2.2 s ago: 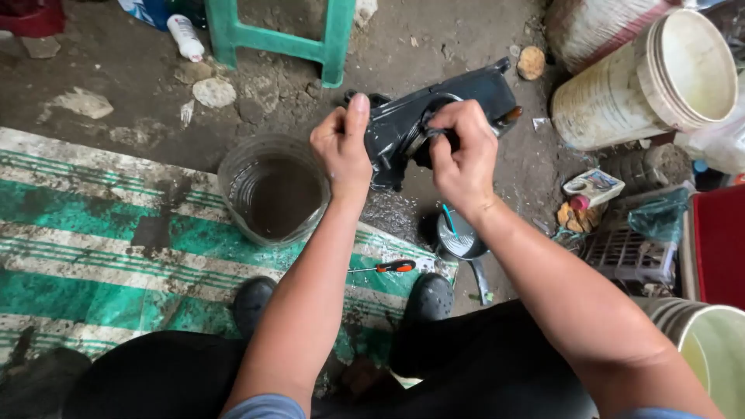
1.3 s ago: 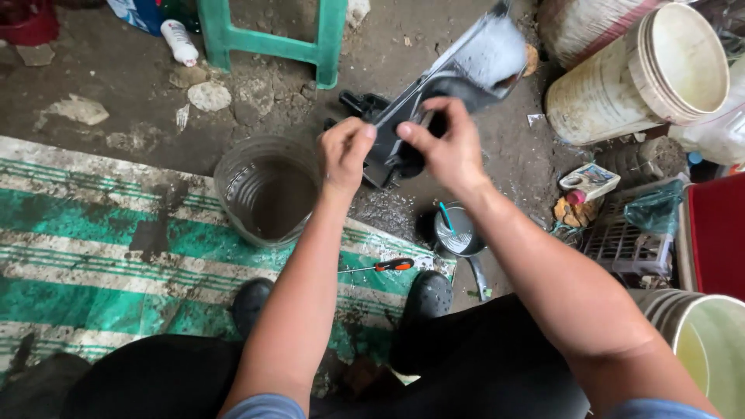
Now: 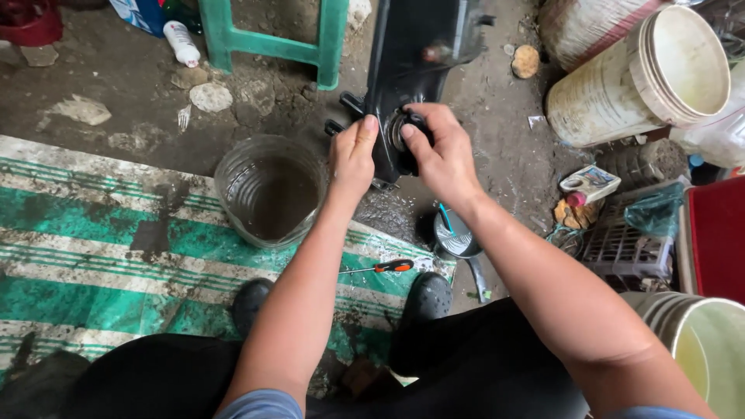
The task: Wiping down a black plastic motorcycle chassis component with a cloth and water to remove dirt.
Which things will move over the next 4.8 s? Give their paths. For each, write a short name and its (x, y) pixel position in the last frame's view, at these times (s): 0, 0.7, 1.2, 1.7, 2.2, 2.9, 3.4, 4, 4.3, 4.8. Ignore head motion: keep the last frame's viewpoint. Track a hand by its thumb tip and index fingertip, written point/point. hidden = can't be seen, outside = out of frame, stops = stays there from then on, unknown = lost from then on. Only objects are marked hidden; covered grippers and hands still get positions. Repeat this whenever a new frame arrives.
black plastic box-shaped motorcycle housing: (414, 64) (368, 64) (381, 81) (449, 77) (417, 76) (374, 64) (337, 63) (333, 27) (344, 43) (418, 107)
dark wiping cloth: (413, 134) (391, 151) (478, 94) (440, 134) (441, 157) (399, 146) (357, 166) (309, 188) (384, 154) (383, 133)
left hand: (367, 116)/(378, 145) (341, 105)/(367, 110) (343, 120)/(360, 120) (430, 164)/(403, 155) (416, 151)/(412, 153) (302, 91)/(297, 82) (248, 59)/(237, 3) (266, 23)/(266, 8) (294, 45)/(269, 41) (369, 107)/(354, 94)
right hand: (406, 124)/(406, 105) (390, 156)/(385, 138) (503, 75)/(495, 75) (445, 121)/(434, 112) (462, 111)/(434, 114) (383, 112)/(387, 119) (272, 226)/(268, 200) (319, 191)/(305, 181) (398, 149)/(384, 127) (382, 166)/(350, 141)

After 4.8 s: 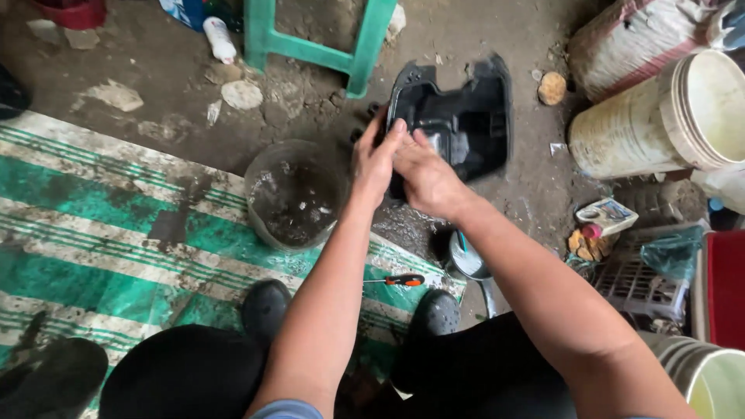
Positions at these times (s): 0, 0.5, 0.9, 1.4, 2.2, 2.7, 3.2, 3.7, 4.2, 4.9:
black plastic box-shaped motorcycle housing: (452, 122) (459, 112) (441, 109) (442, 111) (452, 101) (423, 90) (401, 87) (403, 92) (418, 99) (427, 102)
dark wiping cloth: (414, 144) (416, 122) (419, 138) (422, 158) (409, 166) (443, 168) (432, 161) (428, 166) (447, 160) (469, 142)
left hand: (404, 118)/(388, 104) (400, 115)/(395, 94) (386, 121)/(380, 100) (382, 120)/(379, 101) (394, 110)/(376, 80) (365, 109)/(353, 76) (365, 118)/(350, 103) (360, 123)/(350, 105) (383, 126)/(356, 101) (391, 133)/(366, 107)
right hand: (408, 177)/(379, 149) (423, 140)/(410, 128) (471, 166)/(444, 149) (439, 158)/(427, 149) (428, 175)/(416, 157) (449, 173)/(450, 163) (427, 161)/(435, 164) (422, 167)/(430, 171) (453, 137)/(457, 154) (479, 113)/(488, 123)

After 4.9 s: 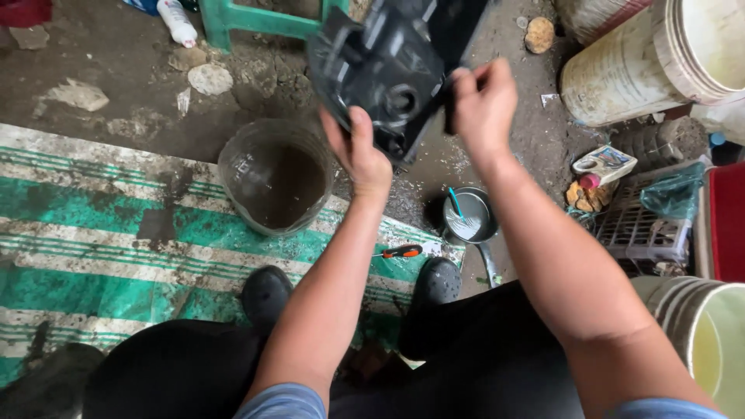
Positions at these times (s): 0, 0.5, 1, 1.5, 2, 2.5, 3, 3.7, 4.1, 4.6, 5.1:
black plastic box-shaped motorcycle housing: (398, 64) (424, 52) (415, 75) (404, 62) (413, 68) (417, 82) (421, 67) (320, 18) outside outside (356, 33)
dark wiping cloth: (452, 105) (461, 108) (481, 91) (451, 127) (490, 100) (546, 61) (520, 94) (301, 185) (292, 179) (281, 171) (367, 123)
left hand: (363, 103)/(334, 77) (372, 116)/(359, 96) (349, 129)/(350, 113) (328, 123)/(348, 101) (334, 120)/(348, 97) (346, 116)/(342, 90) (349, 107)/(344, 72) unknown
right hand: (459, 71)/(470, 81) (469, 79)/(481, 91) (502, 63)/(514, 76) (457, 98)/(470, 106) (500, 67)/(520, 75) (554, 37)/(562, 38) (514, 79)/(529, 78) (284, 192)/(290, 166) (287, 208)/(293, 203) (281, 182)/(274, 165) (373, 108)/(365, 95)

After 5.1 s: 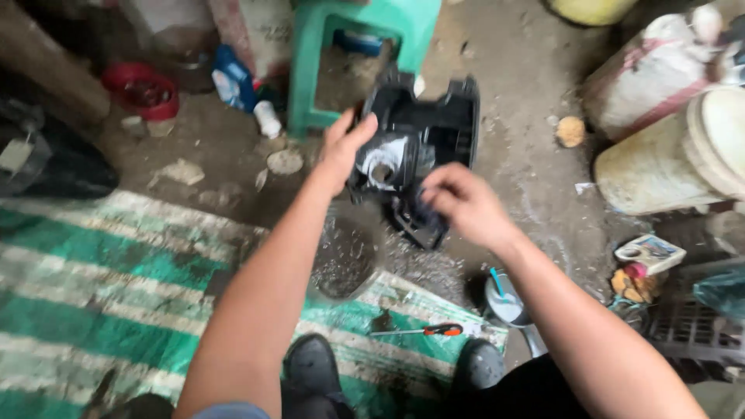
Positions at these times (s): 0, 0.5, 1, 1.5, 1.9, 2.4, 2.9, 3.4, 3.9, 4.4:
black plastic box-shaped motorcycle housing: (419, 137) (477, 175) (487, 167) (476, 156) (467, 142) (466, 144) (472, 161) (469, 219) (472, 229) (473, 229)
dark wiping cloth: (424, 207) (488, 138) (438, 177) (437, 189) (439, 208) (453, 200) (578, 153) (545, 166) (457, 170) (513, 148)
left hand: (380, 112)/(367, 100) (457, 186)/(436, 144) (413, 150)/(429, 144) (429, 148)/(417, 132) (414, 135)/(408, 118) (410, 137)/(401, 119) (397, 169)/(413, 163) (454, 220)/(453, 163) (458, 211)/(451, 150) (460, 213)/(456, 170)
right hand: (430, 195)/(423, 184) (480, 134)/(481, 121) (429, 170)/(426, 160) (447, 198)/(429, 192) (448, 220)/(430, 211) (455, 211)/(452, 209) (555, 151)/(572, 136) (521, 172)/(528, 159) (482, 179)/(472, 166) (518, 149)/(521, 143)

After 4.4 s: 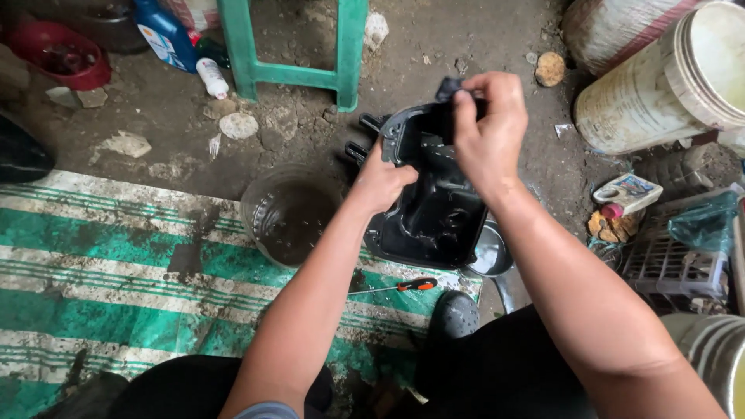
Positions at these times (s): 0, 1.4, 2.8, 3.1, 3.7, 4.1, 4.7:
black plastic box-shaped motorcycle housing: (431, 189) (415, 182) hidden (296, 63) (275, 83) (275, 72) (389, 122)
dark wiping cloth: (456, 95) (437, 102) hidden hidden (288, 219) (355, 207) (419, 114)
left hand: (416, 173)/(410, 126) (391, 168)/(397, 105) unknown
right hand: (462, 97)/(464, 89) (459, 102)/(449, 91) (333, 262)/(335, 249) (296, 236)/(301, 229) (281, 210)/(286, 226) (351, 184)/(366, 170) (410, 137)/(422, 112)

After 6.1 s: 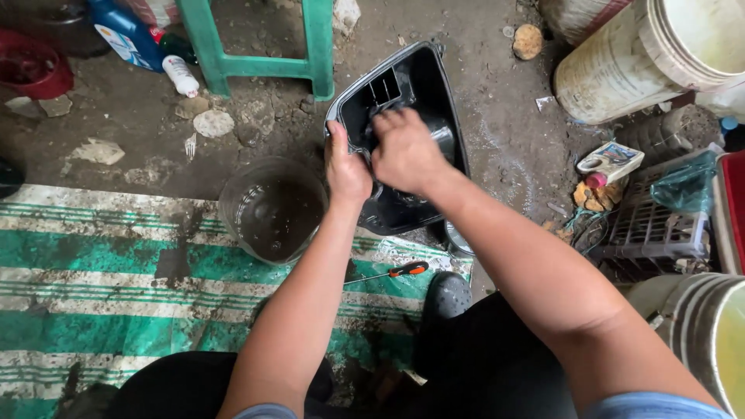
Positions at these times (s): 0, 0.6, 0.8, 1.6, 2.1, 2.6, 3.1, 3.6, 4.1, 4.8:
black plastic box-shaped motorcycle housing: (402, 137) (410, 149) (421, 147) (372, 140) (391, 133) (480, 66) (570, 21) (432, 95) outside hidden
dark wiping cloth: (382, 116) (366, 144) (365, 123) (502, 171) (477, 233) stops
left hand: (331, 119)/(356, 108) (337, 131)/(364, 118) (347, 123)/(366, 114) (327, 107)/(319, 84) (313, 110)/(337, 96) (406, 113)/(389, 58) (373, 120)/(361, 108) (362, 102)/(382, 106) outside outside
right hand: (375, 150)/(374, 129) (360, 149)/(353, 140) (361, 127)/(363, 109) (501, 162)/(490, 154) (485, 147)/(480, 146) (519, 101)/(514, 87) (622, 78)/(624, 62) (493, 96)/(488, 34) (470, 150)/(478, 101) (462, 166)/(463, 140)

